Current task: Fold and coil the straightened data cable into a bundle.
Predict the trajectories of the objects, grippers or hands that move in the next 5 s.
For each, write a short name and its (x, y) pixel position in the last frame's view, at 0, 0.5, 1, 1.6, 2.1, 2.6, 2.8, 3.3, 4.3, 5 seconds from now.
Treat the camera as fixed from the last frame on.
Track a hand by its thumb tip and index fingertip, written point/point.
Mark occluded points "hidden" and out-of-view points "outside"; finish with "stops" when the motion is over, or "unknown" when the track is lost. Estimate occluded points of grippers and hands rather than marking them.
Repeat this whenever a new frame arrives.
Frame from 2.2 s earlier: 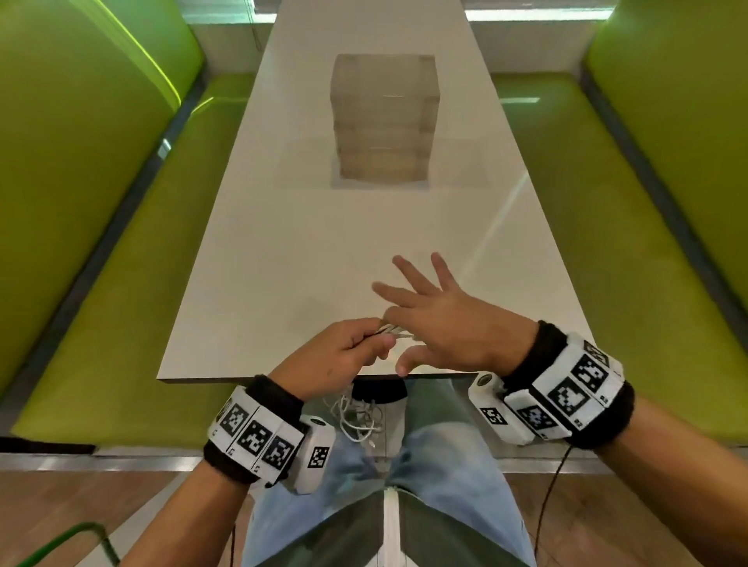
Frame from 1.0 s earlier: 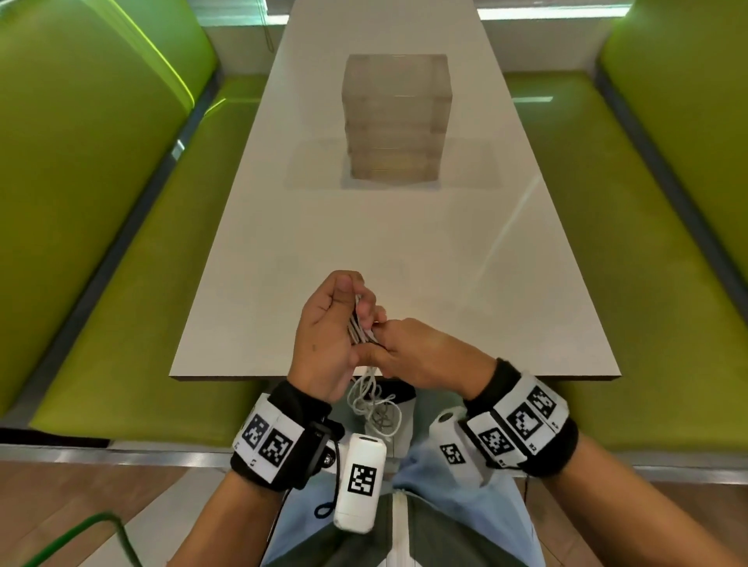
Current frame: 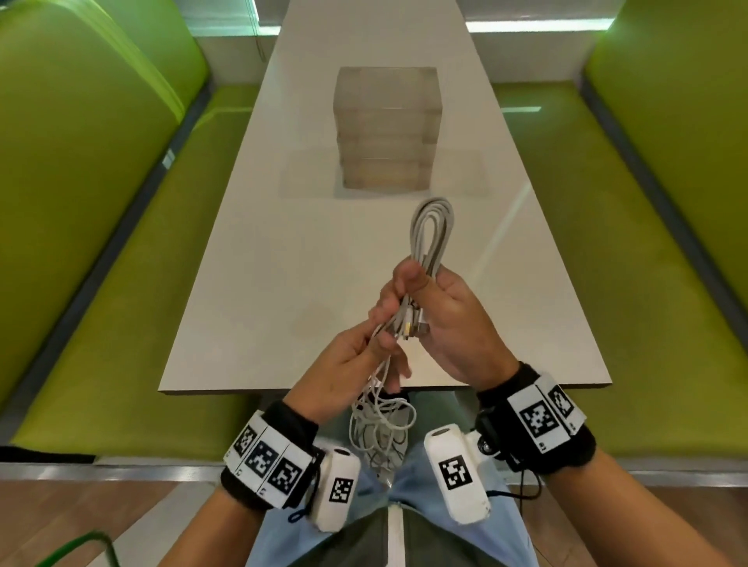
white data cable: (415, 292) (431, 271) (399, 328) (385, 374) (395, 382) (407, 316) (411, 304) (413, 291) (405, 314) (363, 318)
left hand: (394, 324)/(412, 340) (405, 337)/(397, 370) (404, 352)/(399, 372) (347, 292)/(417, 381) (419, 384)/(410, 403) (392, 363)/(400, 336) (379, 331)/(386, 325) (371, 304)/(373, 321) (406, 358)/(410, 381) (325, 282)/(376, 295)
right hand: (403, 260)/(397, 291) (419, 252)/(409, 280) (414, 345)/(425, 344) (414, 362)/(406, 367) (403, 411)/(408, 407) (421, 331)/(442, 339) (423, 311)/(446, 323) (424, 295)/(446, 308) (418, 318)/(428, 323) (359, 331)/(356, 322)

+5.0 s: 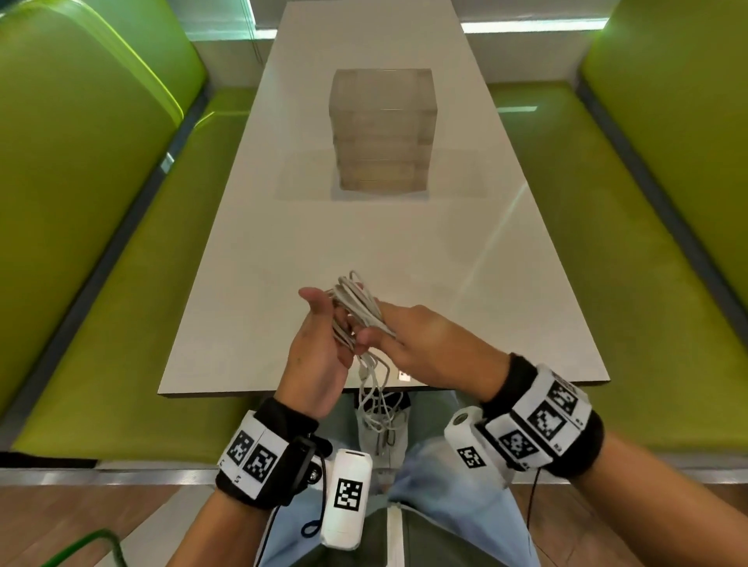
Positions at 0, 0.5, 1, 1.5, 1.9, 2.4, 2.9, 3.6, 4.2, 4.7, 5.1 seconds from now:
white data cable: (360, 318) (347, 323) (348, 335) (409, 267) (420, 257) (378, 350) (380, 388) (381, 349) (374, 291) (357, 329) (361, 338)
left hand: (321, 283)/(372, 296) (356, 297)/(362, 296) (357, 297)/(355, 312) (398, 337)/(409, 349) (389, 339)/(399, 375) (340, 311)/(393, 370) (406, 408)/(392, 411) (376, 333)/(420, 353) (346, 289)/(370, 283) (355, 290)/(355, 282) (361, 301)/(360, 304)
right hand: (356, 332)/(353, 322) (326, 351)/(334, 334) (332, 362)/(355, 392) (388, 271)/(376, 307) (395, 258)/(399, 281) (393, 378)/(396, 369) (392, 400)/(402, 388) (397, 346)/(404, 352) (382, 307)/(392, 319) (343, 360)/(351, 353) (351, 369)/(353, 374)

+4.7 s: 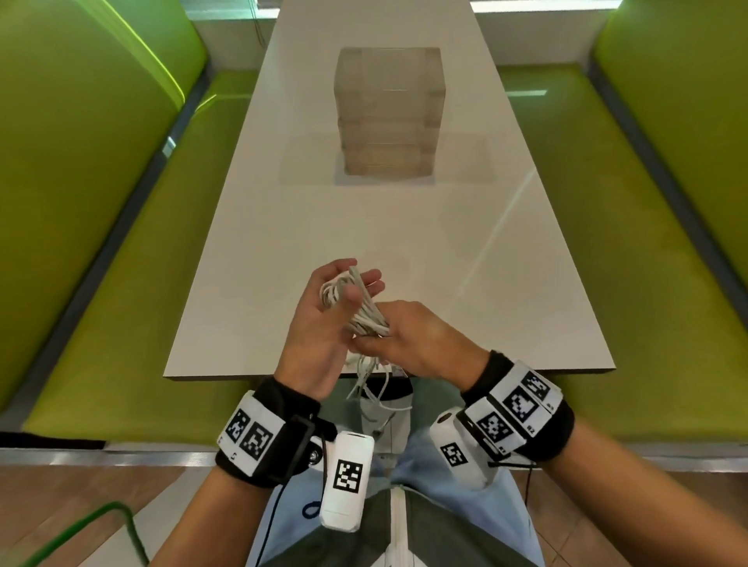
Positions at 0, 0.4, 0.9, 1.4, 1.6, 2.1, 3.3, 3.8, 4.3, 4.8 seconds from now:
white data cable: (362, 313) (366, 323) (385, 305) (412, 259) (425, 247) (391, 317) (391, 360) (402, 283) (384, 276) (365, 301)
left hand: (361, 272)/(361, 266) (367, 285)/(365, 288) (394, 326)/(366, 268) (411, 328)/(409, 344) (402, 338)/(393, 352) (399, 341)/(393, 363) (410, 379)/(405, 377) (365, 309)/(380, 347) (336, 272)/(359, 286) (329, 271)/(348, 263)
right hand: (348, 344)/(356, 338) (356, 354)/(358, 358) (370, 326)/(374, 343) (386, 274)/(397, 299) (399, 264)/(410, 285) (407, 357)/(407, 339) (401, 375)/(395, 363) (418, 298)/(420, 297) (385, 299)/(387, 305) (347, 344)/(356, 329)

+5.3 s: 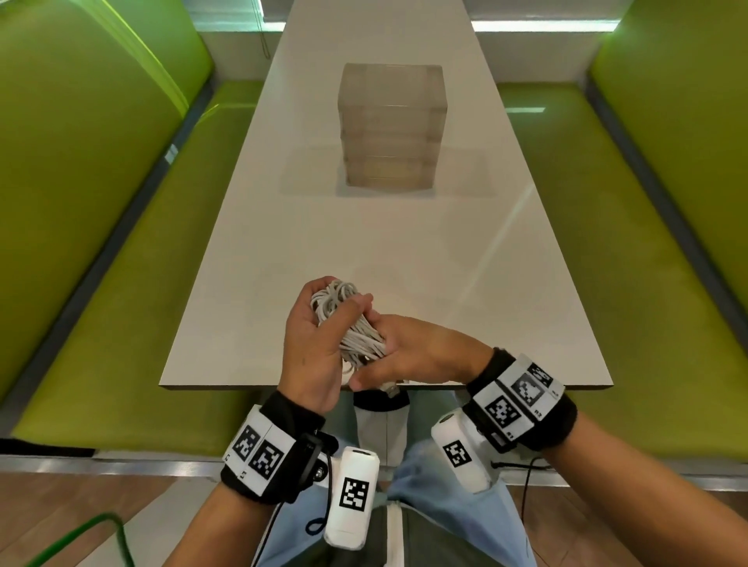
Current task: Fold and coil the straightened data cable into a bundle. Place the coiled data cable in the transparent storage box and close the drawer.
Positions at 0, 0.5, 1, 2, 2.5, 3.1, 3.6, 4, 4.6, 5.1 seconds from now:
white data cable: (353, 327) (374, 286) (389, 270) (347, 318) (352, 330) (348, 320) (304, 317) (304, 303) (326, 308) (321, 309)
transparent storage box with drawers: (393, 126) (393, 126) (393, 126) (393, 126) (393, 126) (393, 126) (393, 126) (383, 137) (383, 219) (384, 226)
left hand: (370, 301)/(348, 287) (360, 307)/(339, 265) (366, 328)/(372, 330) (378, 306)/(361, 270) (378, 304)/(373, 303) (363, 290)/(350, 297) (322, 286)/(309, 279) (325, 277)/(313, 259) (362, 291)/(357, 231) (353, 292)/(357, 243)
right hand: (348, 378)/(335, 355) (365, 324)/(365, 324) (382, 302)/(382, 300) (332, 368)/(326, 362) (340, 362)/(334, 368) (332, 354)/(320, 359) (404, 133)/(405, 84) (410, 127)/(415, 115) (414, 257)/(394, 212) (396, 338)/(380, 315)

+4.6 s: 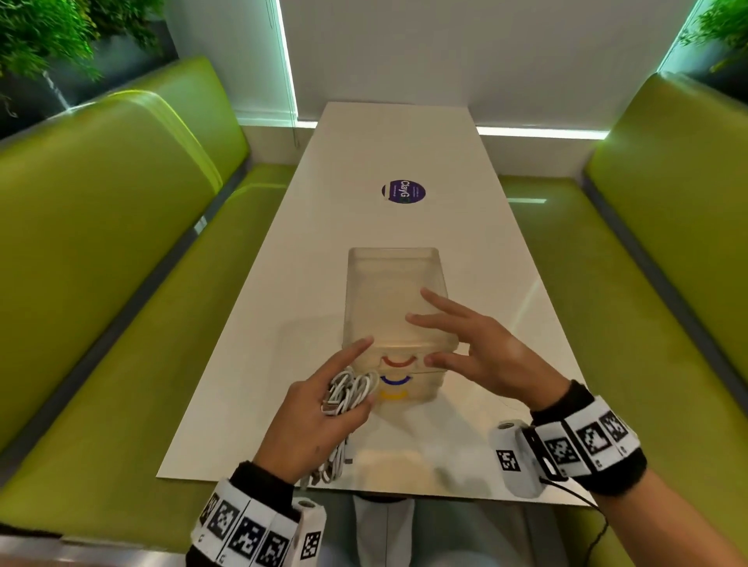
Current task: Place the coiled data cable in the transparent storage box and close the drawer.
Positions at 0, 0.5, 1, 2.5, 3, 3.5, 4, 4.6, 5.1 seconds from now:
white data cable: (339, 415) (333, 413) (334, 408) (357, 425) (407, 412) (388, 433) (391, 428) (375, 418) (380, 432)
transparent storage box with drawers: (397, 321) (399, 332) (398, 331) (398, 341) (398, 341) (397, 336) (392, 334) (377, 330) (374, 328)
left hand: (375, 397)/(374, 339) (366, 396)/(373, 348) (366, 390)/(371, 344) (382, 407)/(348, 342) (354, 375)/(343, 328) (367, 373)/(379, 340) (341, 368)/(372, 345) (333, 370)/(367, 345) (333, 367)/(362, 342)
right hand: (427, 361)/(408, 316) (406, 444)/(390, 416) (390, 432)/(384, 398) (345, 487)/(351, 388) (403, 443)/(399, 419) (418, 443)/(419, 463) (433, 453)/(444, 451) (393, 426)/(408, 385) (367, 495)/(392, 415)

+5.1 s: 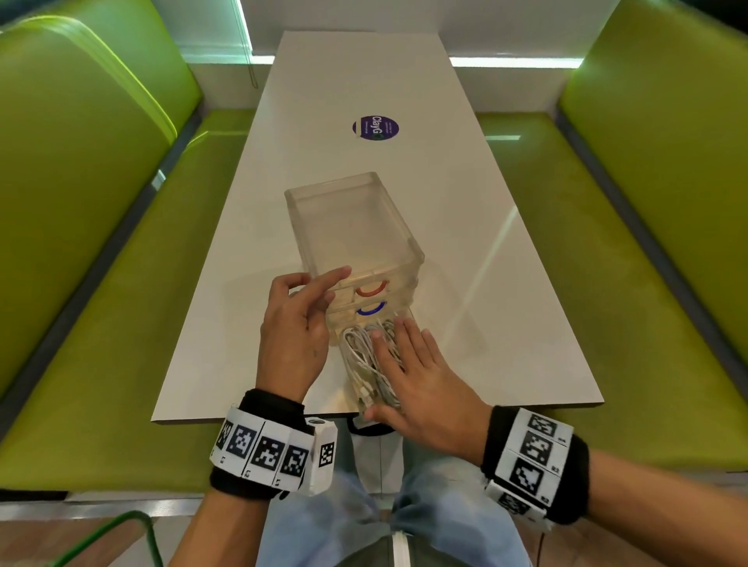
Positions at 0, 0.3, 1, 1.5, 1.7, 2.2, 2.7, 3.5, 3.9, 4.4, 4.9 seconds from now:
white data cable: (369, 357) (368, 351) (370, 355) (364, 346) (358, 345) (351, 346) (352, 346) hidden hidden hidden hidden
transparent storage box with drawers: (356, 253) (350, 249) (351, 250) (334, 249) (333, 250) (343, 260) (347, 263) (362, 267) (366, 261) stops
left hand: (318, 296)/(346, 267) (318, 294)/(345, 267) (312, 293)/(337, 265) (298, 294)/(326, 266) (295, 295)/(325, 267) (297, 300)/(326, 275) (298, 297)/(327, 274) (309, 300)/(339, 279) (312, 298)/(344, 279) (312, 296)/(344, 273) (330, 293)/(347, 273)
right hand: (361, 410)/(380, 342) (358, 425)/(382, 340) (407, 391)/(383, 373) (419, 373)/(378, 361) (397, 377)/(369, 368) (382, 353)/(362, 350) (379, 367)/(361, 361) (377, 382)/(361, 360) (373, 361)/(356, 333) (411, 359)/(394, 337) (406, 370)/(391, 348)

